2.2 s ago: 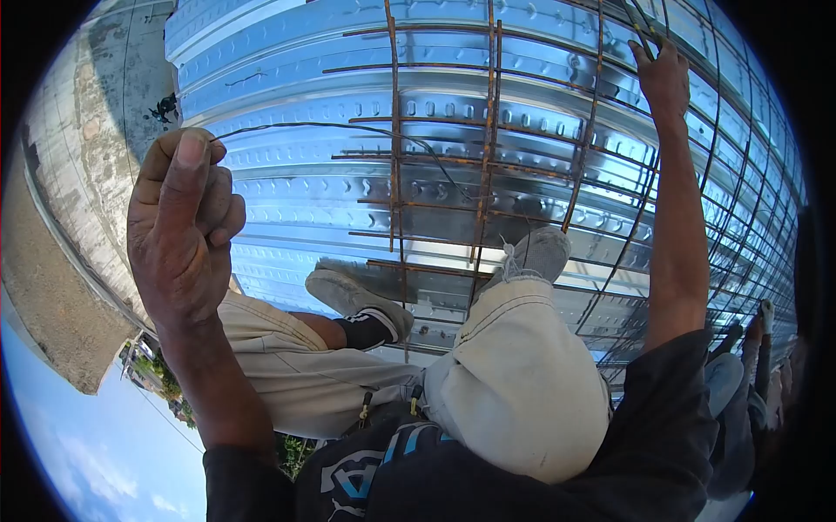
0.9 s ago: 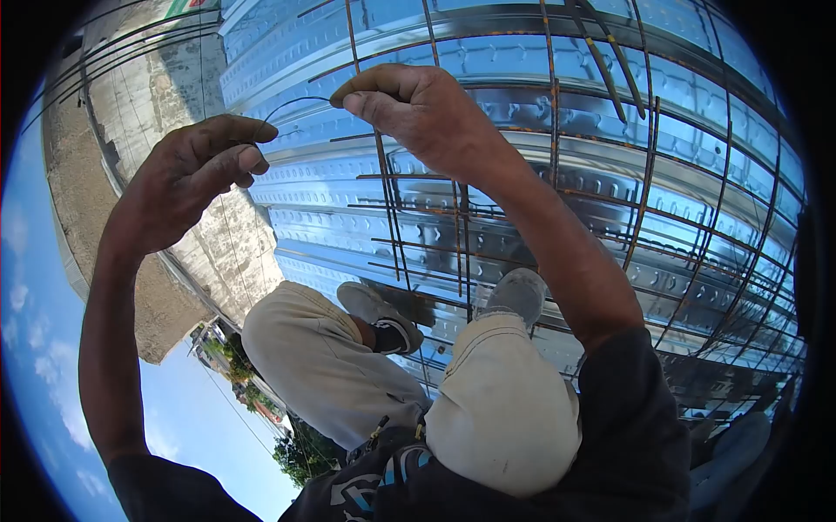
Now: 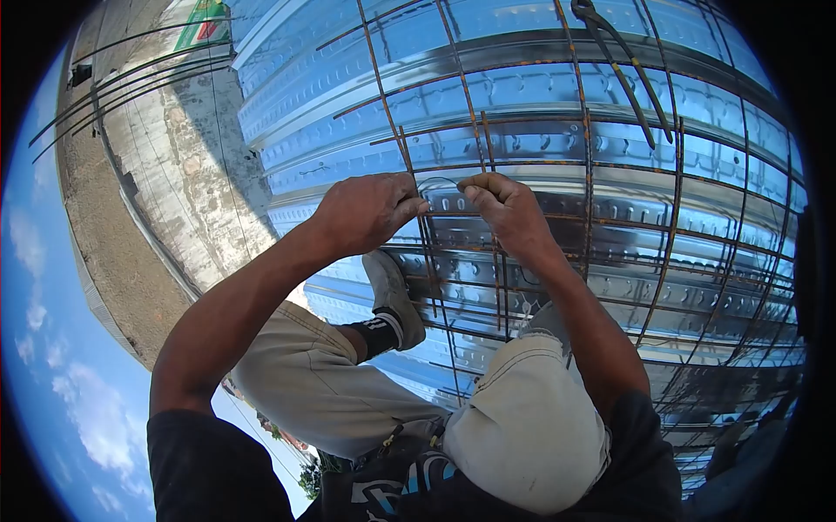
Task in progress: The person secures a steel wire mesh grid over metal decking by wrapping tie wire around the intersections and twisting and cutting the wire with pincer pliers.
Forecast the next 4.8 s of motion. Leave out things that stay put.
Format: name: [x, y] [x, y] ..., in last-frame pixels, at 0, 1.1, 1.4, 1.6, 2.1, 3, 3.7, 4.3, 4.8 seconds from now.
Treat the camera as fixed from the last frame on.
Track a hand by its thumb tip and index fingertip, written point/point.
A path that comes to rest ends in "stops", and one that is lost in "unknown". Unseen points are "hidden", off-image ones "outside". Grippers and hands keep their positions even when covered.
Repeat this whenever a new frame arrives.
thin dark tie wire: [441, 179] [438, 179] [431, 167] [435, 156] [425, 138] [410, 139] stops
left hand: [423, 205]/[396, 207] [408, 151]/[416, 142] [410, 151]/[416, 143] [408, 152]/[414, 145] [406, 129]/[417, 131] [405, 98]/[408, 111] [383, 117]/[378, 124] [396, 117]/[396, 127] [392, 153]/[383, 157]
right hand: [469, 192]/[463, 193] [442, 209]/[459, 202] [433, 189]/[453, 182] [441, 166]/[448, 165] [434, 144]/[427, 140] [422, 157]/[418, 152] [420, 161]/[417, 158] [418, 155]/[416, 153] [419, 151]/[414, 146]

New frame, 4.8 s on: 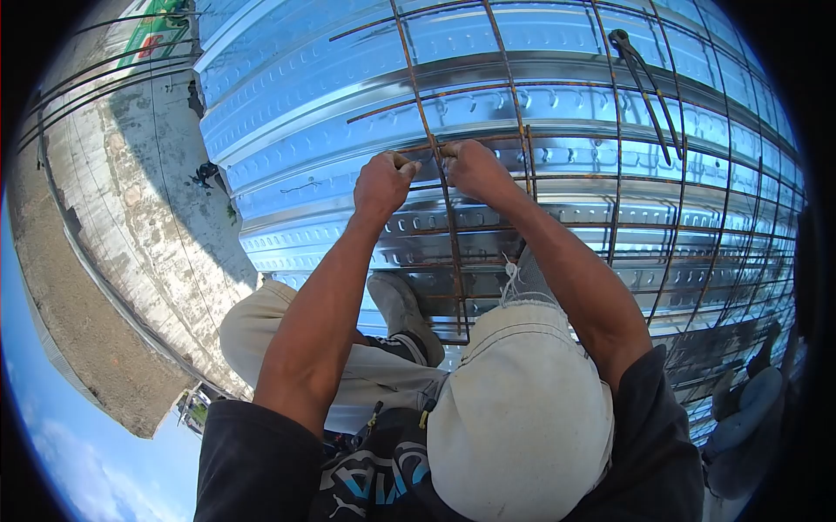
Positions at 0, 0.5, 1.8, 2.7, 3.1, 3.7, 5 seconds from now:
left hand: [417, 164]/[402, 168] [418, 157]/[393, 154] [403, 141]/[394, 138] [427, 131]/[422, 138] [422, 133]/[421, 139] [417, 134]/[411, 136] [419, 130]/[415, 134]
right hand: [452, 162]/[441, 157] [449, 164]/[442, 161] [449, 162]/[443, 161] [454, 159]/[455, 139] [431, 149]/[436, 145] [442, 160]/[456, 144] [445, 141]/[439, 138]

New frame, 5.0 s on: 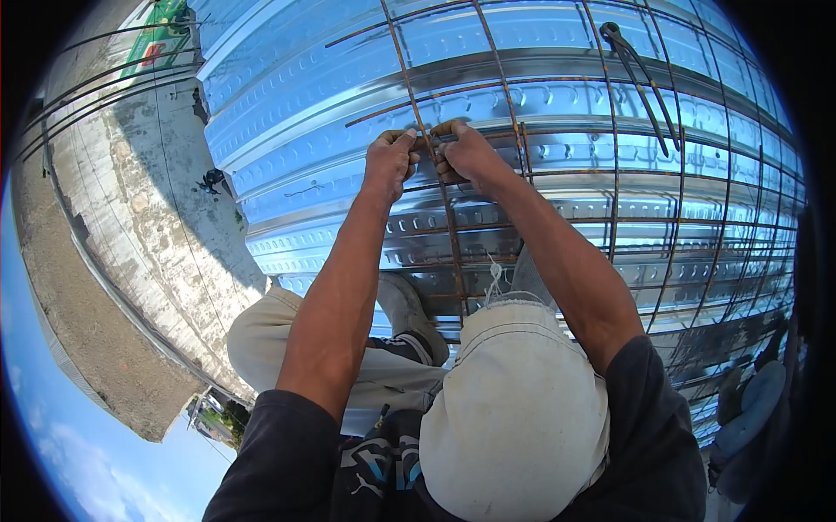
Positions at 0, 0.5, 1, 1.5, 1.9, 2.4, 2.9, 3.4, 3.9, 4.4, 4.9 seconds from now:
pincer pliers: [640, 84] [640, 84] [640, 84] [640, 84] [640, 84] [640, 84] [640, 84] [640, 84] [632, 69] [614, 82] [596, 123]
thin dark tie wire: [428, 141] [423, 145] [424, 150] [437, 154] [431, 154] [433, 159] [416, 161] [425, 158] [469, 190] stops
left hand: [415, 131]/[412, 136] [413, 128]/[413, 132] [399, 146]/[396, 146] [426, 145]/[419, 147] [417, 145]/[415, 147] [422, 149]/[419, 150] [406, 143]/[430, 152] [407, 150]/[400, 145] [418, 136]/[431, 137] [421, 131]/[434, 137] [415, 124]/[427, 132]
right hand: [440, 142]/[435, 138] [429, 151]/[444, 146] [427, 156]/[438, 141] [447, 172]/[447, 170] [451, 177]/[452, 176] [457, 170]/[451, 176] [426, 166]/[426, 159] [465, 153]/[470, 148] [621, 101]/[644, 86] [631, 132]/[634, 124] [603, 138]/[612, 134]

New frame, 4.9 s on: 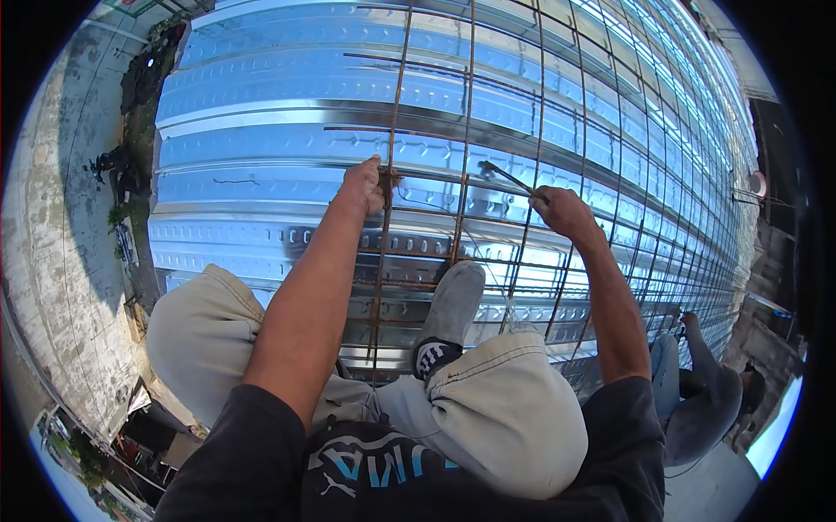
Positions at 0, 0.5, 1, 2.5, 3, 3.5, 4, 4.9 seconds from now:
pincer pliers: [525, 188] [468, 169] [433, 171] [420, 205] [412, 222] [428, 224] [433, 201] [429, 194]
left hand: [377, 153]/[385, 163] [392, 167]/[396, 170] [394, 175]/[392, 173] [389, 167]/[396, 170] [390, 165]/[395, 168] [389, 167]/[394, 170] [398, 159]/[394, 167] [398, 157]/[394, 167]
right hand: [534, 197]/[537, 197] [490, 194]/[497, 192] [448, 188]/[453, 181] [418, 232]/[436, 231] [404, 263]/[427, 247] [447, 221]/[423, 244] [444, 233]/[465, 212] [418, 194]/[449, 227]

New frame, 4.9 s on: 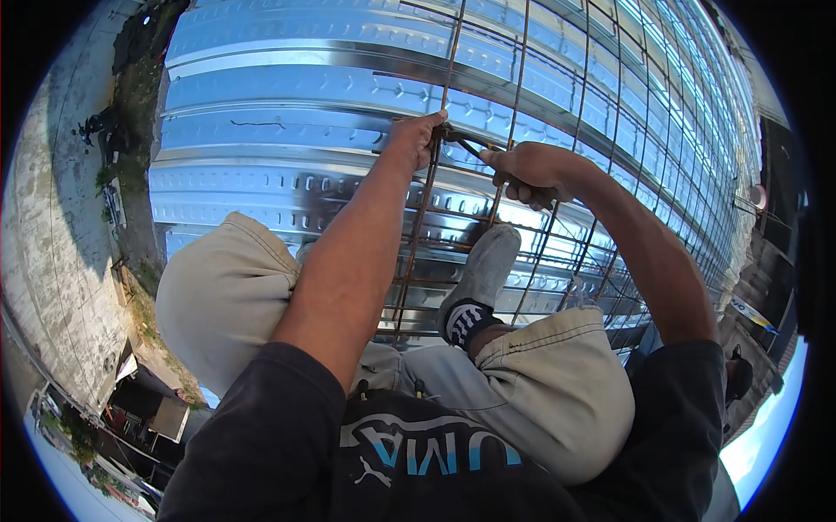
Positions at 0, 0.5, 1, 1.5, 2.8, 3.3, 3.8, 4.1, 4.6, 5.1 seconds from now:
pincer pliers: [489, 154] [464, 178] [477, 170] [489, 172] [494, 149] [491, 154] [494, 156] [493, 153] stops
right hand: [484, 152]/[506, 190] [471, 186]/[460, 216] [486, 181]/[484, 196] [516, 150]/[498, 196] [517, 173]/[533, 137] [519, 145]/[514, 191] [501, 150]/[523, 185] [509, 187]/[526, 164] [511, 179]/[528, 192] [509, 188]/[524, 159]

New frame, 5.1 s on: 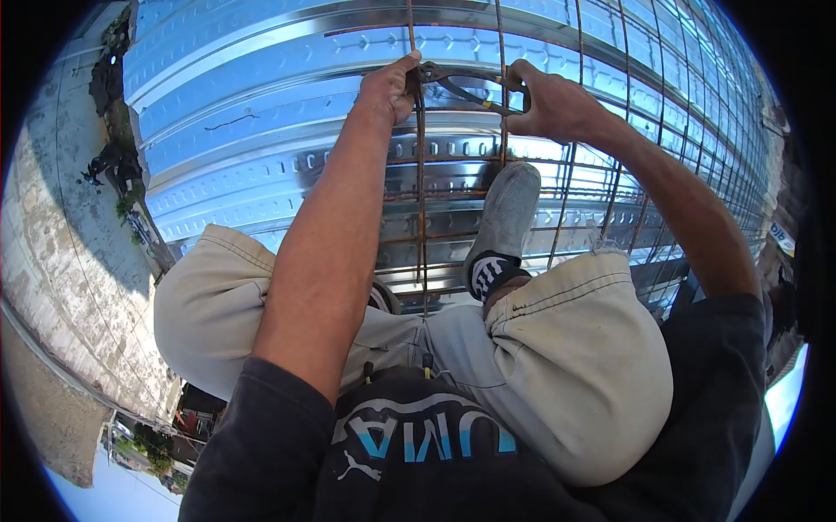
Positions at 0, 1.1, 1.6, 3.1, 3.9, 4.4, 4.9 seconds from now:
pincer pliers: [478, 89] [535, 208] [572, 270] [574, 259] stops
thin dark tie wire: hidden [514, 167] [572, 210] [531, 123] [506, 114] [507, 114] [516, 115]
left hand: [417, 55]/[414, 64] [539, 152]/[521, 162] [593, 231]/[571, 215] [516, 96]/[499, 107] [497, 103]/[485, 95] [502, 98]/[481, 88] [504, 98]/[491, 96]
right hand: [508, 121]/[520, 84] [576, 225]/[567, 230] [585, 307]/[569, 313] [562, 156]/[562, 155] [518, 125]/[511, 133] [527, 133]/[523, 134] [522, 136]/[518, 141]

